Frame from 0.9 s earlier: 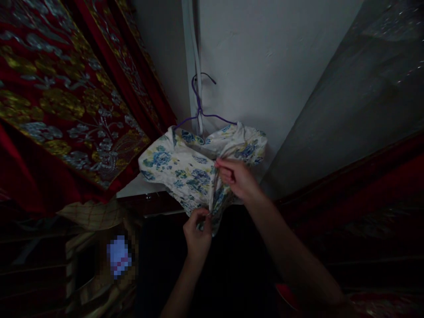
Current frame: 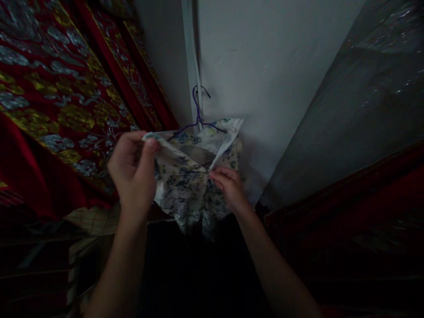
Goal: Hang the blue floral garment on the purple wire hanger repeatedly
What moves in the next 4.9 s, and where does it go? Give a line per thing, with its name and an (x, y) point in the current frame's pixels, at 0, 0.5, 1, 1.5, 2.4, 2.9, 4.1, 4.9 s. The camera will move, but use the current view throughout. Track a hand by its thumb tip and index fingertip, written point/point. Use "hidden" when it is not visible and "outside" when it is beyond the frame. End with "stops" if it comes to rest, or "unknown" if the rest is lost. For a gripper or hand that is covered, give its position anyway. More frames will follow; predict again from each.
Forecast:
blue floral garment: (197, 181) (211, 182) (211, 194) (214, 227) (205, 197) (212, 189) (206, 182) (158, 251)
purple wire hanger: (199, 125) (199, 125) (199, 125) (199, 125) (199, 125) (199, 125) (199, 125) (142, 175)
right hand: (209, 171)/(212, 180) (212, 198)/(216, 210) (220, 199)/(211, 207) (212, 213)/(212, 208) (234, 174)/(236, 175) (255, 152)/(264, 131) (269, 140)/(242, 145) (201, 193)/(202, 154)

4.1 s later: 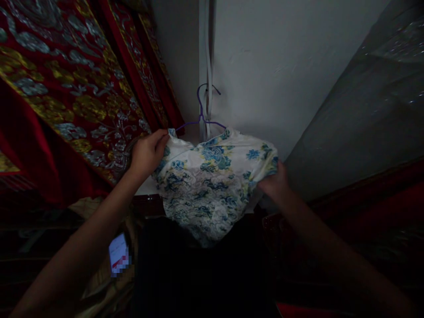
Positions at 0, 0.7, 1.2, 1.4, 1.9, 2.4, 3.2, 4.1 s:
blue floral garment: (211, 181) (164, 244) (203, 181) (199, 170) (195, 180) (200, 180) (206, 175) (205, 178)
purple wire hanger: (201, 121) (152, 169) (235, 124) (217, 107) (216, 126) stops
left hand: (168, 138)/(170, 136) (160, 127)/(189, 159) (168, 170)/(183, 174) (180, 184)/(184, 177) (189, 210)/(184, 200) (197, 216)/(193, 206) (214, 207)/(217, 216) (214, 209)/(214, 222)
right hand: (277, 142)/(248, 146) (205, 192)/(208, 152) (249, 160)/(263, 137) (240, 145)/(250, 123) (215, 198)/(209, 208) (215, 202)/(216, 207) (218, 210)/(218, 220) (223, 136)/(222, 143)

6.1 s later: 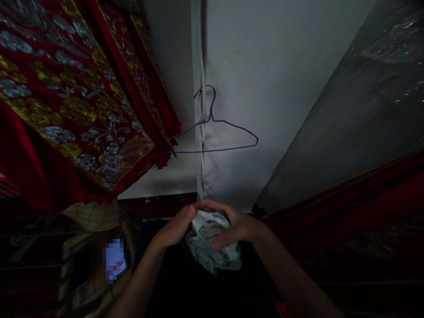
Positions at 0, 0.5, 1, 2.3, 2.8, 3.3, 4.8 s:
blue floral garment: (212, 240) (194, 211) (201, 213) (221, 183) (210, 184) (226, 188) (209, 184)
left hand: (196, 205)/(209, 211) (175, 204)/(179, 206) (182, 205)/(183, 212) (168, 133)/(168, 134) (169, 137)/(168, 137) (189, 128)/(201, 130) (205, 209)/(204, 214)
right hand: (215, 249)/(196, 215) (211, 159)/(208, 163) (220, 165)/(216, 159) (276, 148)/(278, 150) unknown

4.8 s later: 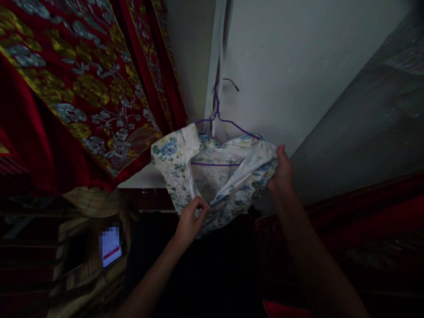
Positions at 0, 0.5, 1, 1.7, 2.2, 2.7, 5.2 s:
blue floral garment: (213, 181) (207, 174) (207, 173) (207, 176) (207, 175) (207, 183) (215, 186)
left hand: (208, 206)/(207, 210) (208, 217)/(207, 211) (212, 216)/(211, 218) (206, 209)/(206, 214) (205, 132)/(207, 133) (163, 190)/(163, 191) (181, 140)/(190, 133)

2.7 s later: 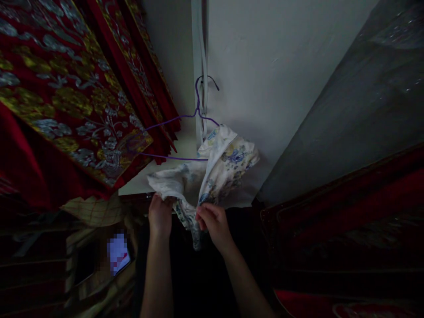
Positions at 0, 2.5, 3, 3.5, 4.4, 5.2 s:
blue floral garment: (204, 181) (211, 183) (217, 178) (213, 174) (201, 171) (174, 234)
purple wire hanger: (196, 125) (196, 125) (196, 125) (196, 125) (170, 110) (159, 192)
left hand: (161, 192)/(162, 194) (173, 141)/(181, 133) (165, 140)/(167, 144) (161, 167)/(157, 174) (147, 143)/(135, 129) (172, 190)/(178, 196)
right hand: (196, 206)/(197, 221) (262, 155)/(280, 117) unknown

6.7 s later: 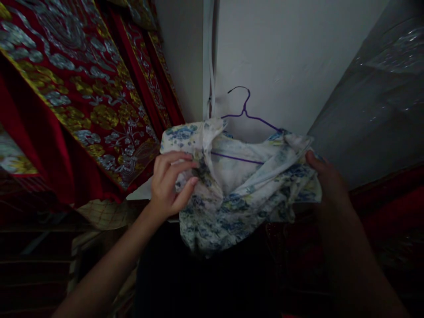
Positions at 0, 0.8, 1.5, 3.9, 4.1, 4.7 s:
blue floral garment: (229, 190) (222, 189) (203, 180) (220, 207) (231, 215) (209, 203)
purple wire hanger: (244, 121) (223, 133) (214, 138) stops
left hand: (196, 177)/(197, 165) (198, 177)/(195, 185) (199, 209)/(200, 214) (199, 196)/(202, 199) (223, 203)/(227, 206) (191, 200)/(189, 200)
right hand: (300, 150)/(297, 152) (288, 156)/(275, 160) (211, 214)/(213, 219) (230, 206)/(229, 211) (240, 198)/(221, 202) (217, 165)/(213, 154)

